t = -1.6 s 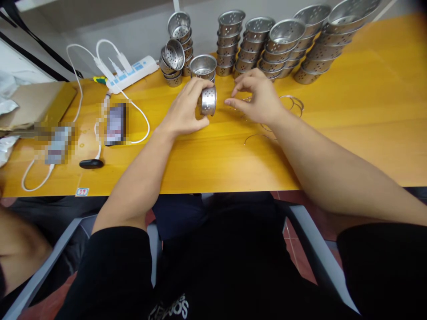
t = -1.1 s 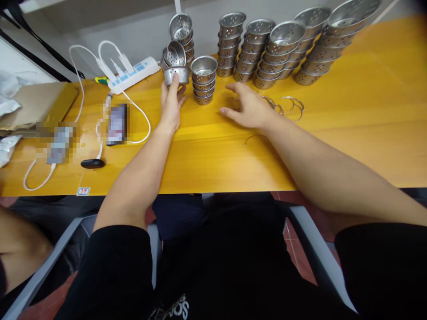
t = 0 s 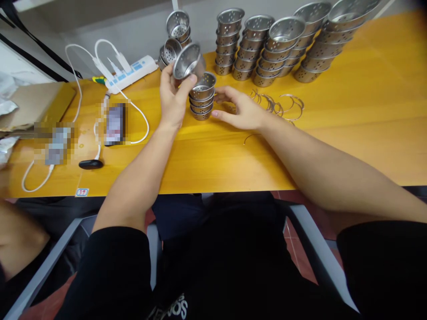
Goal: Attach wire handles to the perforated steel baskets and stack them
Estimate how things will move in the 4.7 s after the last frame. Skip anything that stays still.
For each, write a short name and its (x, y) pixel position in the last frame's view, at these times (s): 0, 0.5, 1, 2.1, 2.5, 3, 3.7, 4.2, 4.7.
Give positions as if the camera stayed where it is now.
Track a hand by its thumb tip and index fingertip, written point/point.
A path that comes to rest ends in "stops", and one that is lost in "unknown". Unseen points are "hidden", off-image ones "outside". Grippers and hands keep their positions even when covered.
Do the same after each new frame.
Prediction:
perforated steel basket: (189, 63) (204, 74) (205, 75) (207, 75) (226, 52) (239, 39) stops
stack of perforated steel baskets: (202, 97) (204, 101) (205, 101) (206, 98) (221, 77) (233, 67) stops
perforated steel basket: (172, 51) (172, 51) (172, 51) (172, 51) (172, 51) (172, 51) (173, 54) (163, 43) (211, 97)
perforated steel basket: (166, 64) (166, 64) (166, 64) (166, 64) (166, 64) (166, 64) (169, 63) (161, 59) (206, 106)
left hand: (190, 79)/(188, 55) (210, 88)/(203, 65) (210, 89)/(206, 70) (208, 120)/(200, 92) (202, 113)/(202, 93) (198, 111)/(198, 95) (182, 74)/(161, 29) (177, 61)/(157, 37) (217, 113)/(208, 90)
right hand: (212, 118)/(202, 94) (207, 112)/(205, 61) (208, 112)/(204, 63) (205, 129)/(194, 119) (206, 126)/(201, 98) (208, 121)/(207, 106) (209, 128)/(207, 115) (207, 125)/(205, 112) (210, 113)/(205, 86)

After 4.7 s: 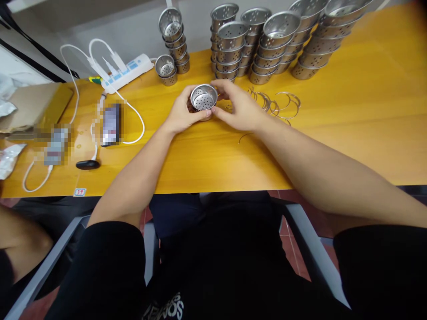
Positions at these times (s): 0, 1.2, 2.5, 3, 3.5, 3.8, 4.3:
perforated steel basket: (204, 98) (201, 97) (191, 94) stops
perforated steel basket: (199, 107) (203, 116) (203, 116) (211, 96) (205, 99) stops
thin wire handle: hidden hidden (232, 103) (214, 99) (210, 97) (212, 96) (213, 97)
left hand: (213, 113)/(204, 90) (210, 109)/(205, 90) (190, 111)/(182, 93) (203, 97)/(197, 85) (212, 120)/(216, 87) stops
right hand: (204, 113)/(200, 85) (202, 114)/(200, 106) (222, 108)/(224, 102) (206, 115)/(204, 111) (202, 120)/(202, 113) (201, 114)/(203, 103) (205, 116)/(208, 104)

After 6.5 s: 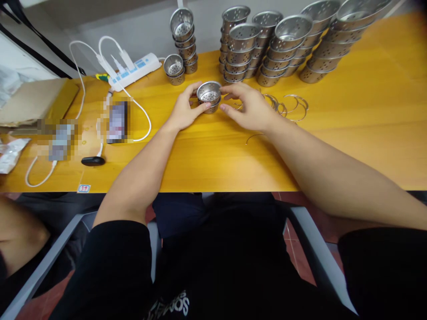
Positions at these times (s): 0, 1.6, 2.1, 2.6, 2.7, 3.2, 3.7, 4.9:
perforated steel basket: (173, 66) (172, 66) (167, 83) (204, 83) (211, 88) (214, 92) (212, 94) (181, 80)
perforated steel basket: (176, 79) (177, 80) (172, 95) (165, 94) stops
left hand: (212, 106)/(205, 85) (187, 87)/(177, 79) (176, 87)/(165, 94) (207, 105)/(201, 67) (213, 112)/(210, 66) (212, 113)/(216, 72) (209, 109)/(222, 76) (188, 90)/(187, 61)
right hand: (215, 111)/(213, 93) (213, 130)/(207, 121) (213, 130)/(208, 123) (209, 113)/(205, 90) (209, 114)/(205, 93) (208, 121)/(205, 102) (212, 113)/(211, 99) (223, 115)/(232, 102)

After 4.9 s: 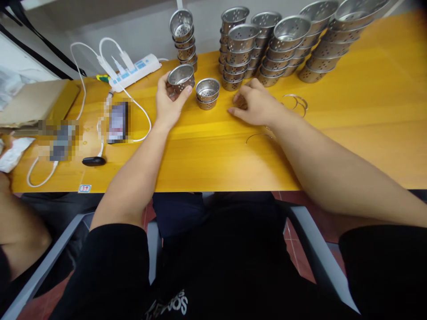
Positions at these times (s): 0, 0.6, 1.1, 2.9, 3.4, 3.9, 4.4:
perforated steel basket: (180, 81) (193, 85) (198, 90) (207, 76) stops
perforated steel basket: (165, 95) (165, 95) (165, 95) hidden (195, 85) (206, 97) (206, 98)
left hand: (188, 91)/(186, 62) (192, 100)/(185, 74) (196, 105)/(192, 75) unknown
right hand: (222, 115)/(232, 102) (210, 124)/(203, 91) (210, 125)/(202, 87) (205, 138)/(194, 121) (209, 118)/(203, 82) (205, 124)/(200, 106) (209, 117)/(203, 100)

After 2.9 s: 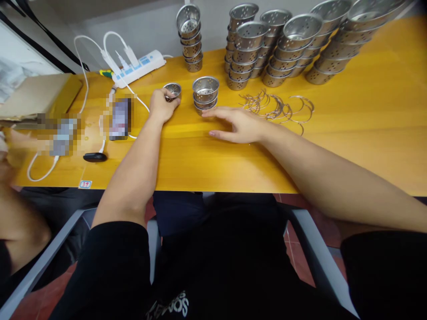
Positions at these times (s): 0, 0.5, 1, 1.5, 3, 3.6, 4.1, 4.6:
perforated steel basket: hidden (201, 82) (212, 95) (211, 96) (178, 71) (207, 78) (208, 83) (207, 83)
right hand: (209, 137)/(198, 119) (213, 116)/(209, 79) (210, 123)/(204, 104) (214, 115)/(208, 98) (218, 115)/(216, 85) (216, 115)/(213, 80) (213, 113)/(209, 73) (213, 116)/(212, 70)

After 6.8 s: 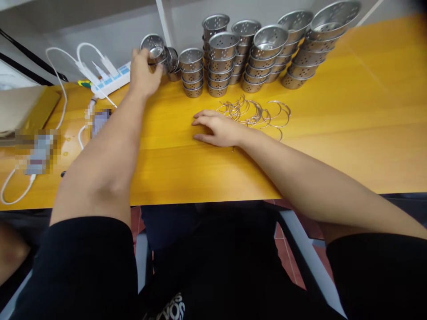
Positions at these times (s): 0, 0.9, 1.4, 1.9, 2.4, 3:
perforated steel basket: (153, 47) (182, 118) (184, 115) (185, 113) stops
perforated steel basket: (159, 59) (186, 125) (190, 129) stops
left hand: (154, 71)/(152, 62) (192, 137)/(186, 94) (195, 132)/(194, 97) (194, 130)/(196, 96) (195, 128)/(198, 100) (191, 124)/(194, 95)
right hand: (194, 138)/(189, 129) (190, 130)/(190, 121) (189, 135)/(188, 121) (191, 129)/(193, 118) (191, 126)/(193, 121) (193, 120)/(199, 115)

